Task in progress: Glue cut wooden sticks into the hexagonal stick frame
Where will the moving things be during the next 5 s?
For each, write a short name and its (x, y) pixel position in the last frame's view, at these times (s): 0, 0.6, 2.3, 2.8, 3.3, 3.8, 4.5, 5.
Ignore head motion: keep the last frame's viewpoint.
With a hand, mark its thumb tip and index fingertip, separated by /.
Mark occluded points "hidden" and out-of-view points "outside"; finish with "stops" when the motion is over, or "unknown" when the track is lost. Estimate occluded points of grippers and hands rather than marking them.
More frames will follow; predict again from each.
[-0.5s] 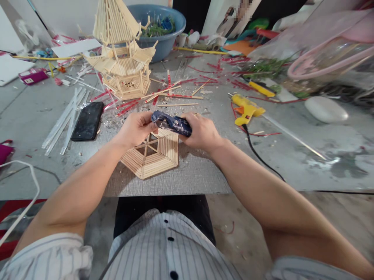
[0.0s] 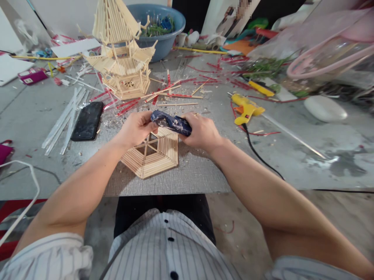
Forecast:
dark blue cutting pliers: (175, 124) (176, 121) (175, 123) (175, 123) (175, 123) (176, 123) (183, 114) (180, 116)
short cut wooden stick: hidden hidden hidden hidden hidden hidden (163, 126) (157, 138)
right hand: (178, 134)/(178, 123) (180, 131)/(179, 119) (179, 133)/(176, 118) (179, 133)/(177, 118) (180, 134)/(178, 123) (179, 134)/(179, 123) (184, 127)/(183, 111) (183, 128)/(182, 112)

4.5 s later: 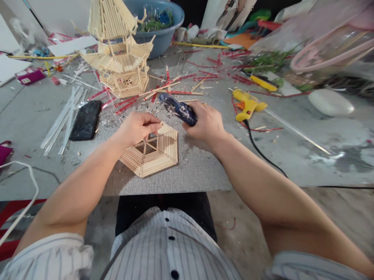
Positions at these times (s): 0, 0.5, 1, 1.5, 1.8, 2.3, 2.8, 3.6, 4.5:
dark blue cutting pliers: (182, 111) (180, 113) (180, 115) (180, 114) (180, 115) (180, 115) (178, 118) stops
short cut wooden stick: (161, 124) (156, 136) (155, 145) (154, 144) (155, 145) (155, 145) (156, 145) (159, 124) hidden
left hand: (161, 127)/(160, 130) (155, 141)/(151, 143) (154, 151)/(150, 153) (152, 152)/(149, 154) (153, 152)/(149, 154) (153, 153)/(149, 155) (155, 154)/(150, 154) (160, 128)/(157, 131) (159, 123)/(156, 129)
right hand: (184, 124)/(182, 108) (182, 126)/(182, 109) (179, 126)/(180, 110) (179, 126)/(181, 110) (180, 126)/(181, 110) (178, 127)/(180, 109) (176, 129)/(178, 113) (180, 130)/(175, 112) (179, 131)/(174, 117)

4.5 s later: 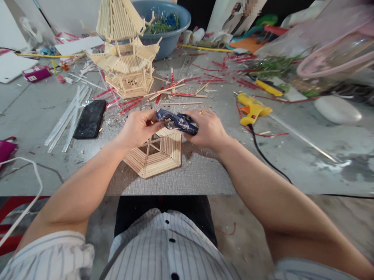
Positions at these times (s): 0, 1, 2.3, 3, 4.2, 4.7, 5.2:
dark blue cutting pliers: (181, 122) (181, 123) (181, 121) (181, 122) (186, 115) stops
short cut wooden stick: hidden hidden hidden hidden (160, 138) (157, 145) (158, 145)
right hand: (183, 133)/(178, 118) (183, 133)/(182, 120) (184, 131)/(181, 115) (183, 132)/(181, 119) (187, 127)/(189, 113) stops

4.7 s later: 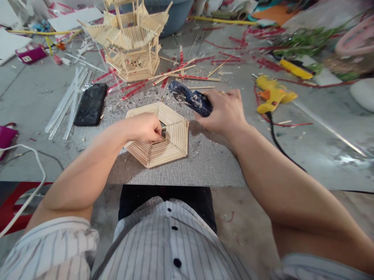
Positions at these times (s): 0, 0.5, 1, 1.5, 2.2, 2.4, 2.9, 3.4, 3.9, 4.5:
yellow hot glue gun: (275, 93) (275, 93) (275, 93) (275, 93) (275, 93) (275, 93) (271, 88) (271, 49) (263, 56) (204, 114)
short cut wooden stick: (162, 134) (163, 133) (164, 134) (163, 134) (160, 135) (159, 135) (167, 124) (164, 101) (154, 104) (151, 101)
left hand: (160, 141)/(156, 143) (159, 141)/(157, 144) (159, 141)/(158, 144) (161, 143)/(157, 144) (160, 142)/(155, 143) (159, 143)/(154, 144) (166, 130)/(164, 130) (164, 110)/(162, 108) (154, 110)/(154, 109) (153, 105)/(151, 109)
right hand: (194, 114)/(196, 98) (195, 114)/(195, 97) (195, 115)/(196, 97) (192, 115)/(195, 98) (182, 111)/(196, 96) (186, 104)/(194, 94) (259, 96)/(275, 92) (261, 71)/(267, 73) (227, 87)/(233, 86) (190, 124)/(193, 121)

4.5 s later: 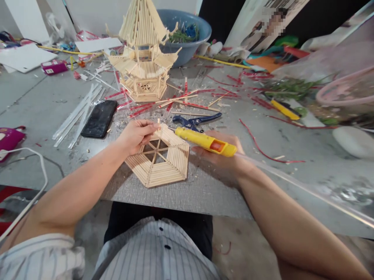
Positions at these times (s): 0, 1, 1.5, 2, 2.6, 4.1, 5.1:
yellow hot glue gun: (206, 142) (198, 155) (198, 155) (199, 155) (201, 154) (214, 131) (213, 132)
short cut wooden stick: (159, 123) (162, 127) (163, 128) (163, 127) (164, 127) (168, 135) (168, 134)
left hand: (160, 126)/(158, 130) (163, 130)/(157, 134) (163, 130)/(157, 134) (163, 130)/(158, 134) (164, 131)/(159, 134) (169, 137)/(166, 141) (170, 138)/(166, 140)
right hand: (192, 148)/(195, 146) (195, 156)/(191, 153) (194, 157)/(191, 153) (195, 158)/(191, 152) (195, 156)/(193, 152) (205, 139)/(205, 146) (194, 147)/(204, 144)

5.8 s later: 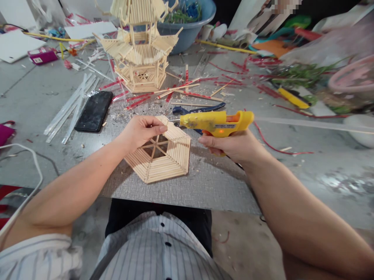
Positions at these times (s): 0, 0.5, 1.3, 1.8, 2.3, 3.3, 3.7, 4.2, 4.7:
yellow hot glue gun: (217, 122) (218, 122) (247, 104) (245, 105) (244, 105) stops
short cut wooden stick: (167, 127) (165, 126) (162, 152) stops
left hand: (168, 129)/(164, 133) (167, 128)/(163, 132) (161, 154)/(158, 156) stops
right hand: (195, 140)/(207, 137) (197, 137)/(208, 135) (216, 117)/(227, 114) (214, 118)/(226, 115) (213, 118)/(225, 118) stops

